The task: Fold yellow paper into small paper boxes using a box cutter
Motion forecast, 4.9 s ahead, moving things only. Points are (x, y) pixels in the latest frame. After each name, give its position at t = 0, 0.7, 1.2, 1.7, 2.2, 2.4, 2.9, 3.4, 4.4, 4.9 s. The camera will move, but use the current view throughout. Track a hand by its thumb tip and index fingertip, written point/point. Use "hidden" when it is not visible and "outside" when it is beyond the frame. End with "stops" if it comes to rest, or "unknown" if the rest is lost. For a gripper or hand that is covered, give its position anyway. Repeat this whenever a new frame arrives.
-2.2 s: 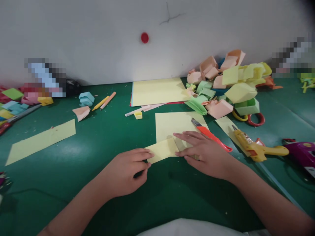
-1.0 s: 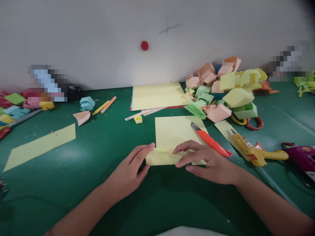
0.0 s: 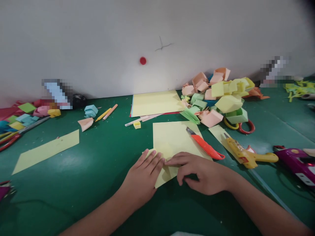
small yellow origami paper: (164, 170) (166, 160) (168, 163) (168, 166) (165, 166) (165, 166) (166, 165) (163, 158) stops
left hand: (157, 178)/(165, 162) (157, 170)/(162, 169) (154, 167)/(161, 160) (160, 176)/(165, 172) (157, 178)/(165, 170) (156, 178)/(165, 170) (157, 177)/(164, 169) (156, 168)/(162, 161) (154, 166)/(163, 162) (158, 176)/(163, 164)
right hand: (191, 180)/(183, 188) (177, 165)/(174, 169) (177, 162)/(173, 159) (178, 163)/(171, 161) (175, 176)/(165, 166) (175, 174)/(165, 167) (175, 173)/(166, 167) (176, 163)/(166, 159) (176, 163)/(165, 159) (175, 170)/(161, 159)

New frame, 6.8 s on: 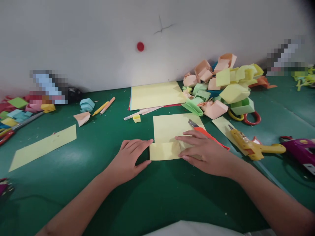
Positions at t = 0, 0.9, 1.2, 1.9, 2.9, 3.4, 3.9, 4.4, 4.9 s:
small yellow origami paper: (165, 151) (165, 157) (166, 159) (166, 153) stops
left hand: (148, 159)/(152, 142) (146, 161)/(151, 166) (150, 170)/(161, 163) (157, 177)/(169, 169) (160, 179)/(171, 167) (159, 180)/(169, 169) (159, 181)/(169, 171) (158, 181)/(167, 174) (158, 182)/(167, 174)
right hand: (185, 157)/(181, 160) (184, 158)/(175, 163) (183, 165)/(175, 167) (173, 161)/(178, 165) (176, 163)/(169, 161) stops

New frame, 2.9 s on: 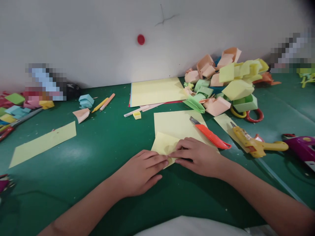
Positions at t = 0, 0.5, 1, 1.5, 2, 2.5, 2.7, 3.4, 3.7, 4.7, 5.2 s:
left hand: (160, 175)/(171, 164) (159, 177)/(169, 166) (159, 178)/(170, 167) (158, 177)/(168, 171) (158, 178)/(167, 171) (159, 178)/(168, 170) (158, 177)/(168, 170) (159, 176)/(166, 171) (158, 171)/(167, 166) (160, 170)/(166, 164) (162, 174)/(170, 165)
right hand: (177, 159)/(170, 157) (177, 159)/(170, 158) (177, 159)/(170, 158) (177, 159)/(170, 158) (178, 159)/(169, 158) (179, 163)/(169, 161) (179, 167)/(170, 167) (191, 157)/(185, 160) (186, 153)/(177, 153) (180, 166)/(176, 169) (173, 158)/(167, 149)

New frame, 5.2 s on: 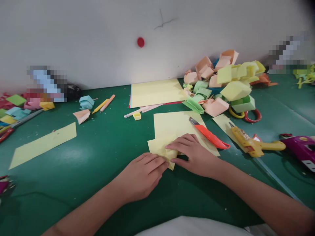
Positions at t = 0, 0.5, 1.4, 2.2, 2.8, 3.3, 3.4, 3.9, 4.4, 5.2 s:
left hand: (162, 174)/(170, 165) (161, 178)/(173, 169) (160, 177)/(173, 169) (160, 177)/(174, 170) (160, 175)/(167, 172) (155, 168)/(161, 169) (153, 167)/(161, 169) (150, 160)/(160, 164) (158, 169)/(164, 164) (157, 169)/(166, 163)
right hand: (172, 159)/(166, 150) (172, 157)/(170, 152) (171, 155)/(169, 150) (183, 157)/(181, 161) (190, 145)/(181, 140) (184, 150)/(177, 149) (184, 151)/(176, 150) (186, 154)/(176, 154) (177, 154)/(176, 156) (170, 149)/(169, 150)

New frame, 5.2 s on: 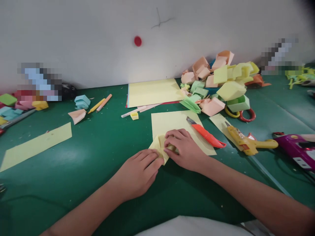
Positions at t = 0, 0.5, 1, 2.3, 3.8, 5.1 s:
small yellow origami paper: (161, 148) (161, 148) (162, 148) (163, 148) (165, 156) (162, 153)
left hand: (155, 169)/(164, 162) (155, 170)/(166, 165) (154, 174)/(167, 166) (153, 173)/(167, 166) (152, 169)/(159, 168) (158, 170)/(160, 163)
right hand: (167, 149)/(167, 149) (168, 149)/(167, 150) (169, 147)/(169, 150) (176, 159)/(171, 162) (183, 149)/(174, 152) (171, 165)/(169, 165)

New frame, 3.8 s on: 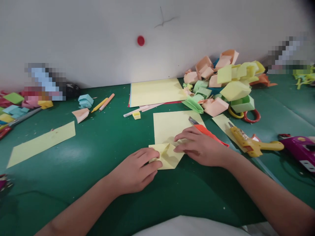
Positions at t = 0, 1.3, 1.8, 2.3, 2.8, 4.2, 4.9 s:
left hand: (154, 169)/(160, 167) (160, 169)/(161, 162) (159, 167)/(159, 171) (158, 166)/(160, 167) (158, 167)/(161, 166) (153, 173)/(165, 169) (151, 172)/(164, 170)
right hand: (185, 149)/(176, 152) (173, 164)/(171, 165) (169, 160)/(171, 161) (170, 155)/(170, 157) (171, 153)/(172, 156) (179, 162)/(181, 168) (183, 162)/(185, 169)

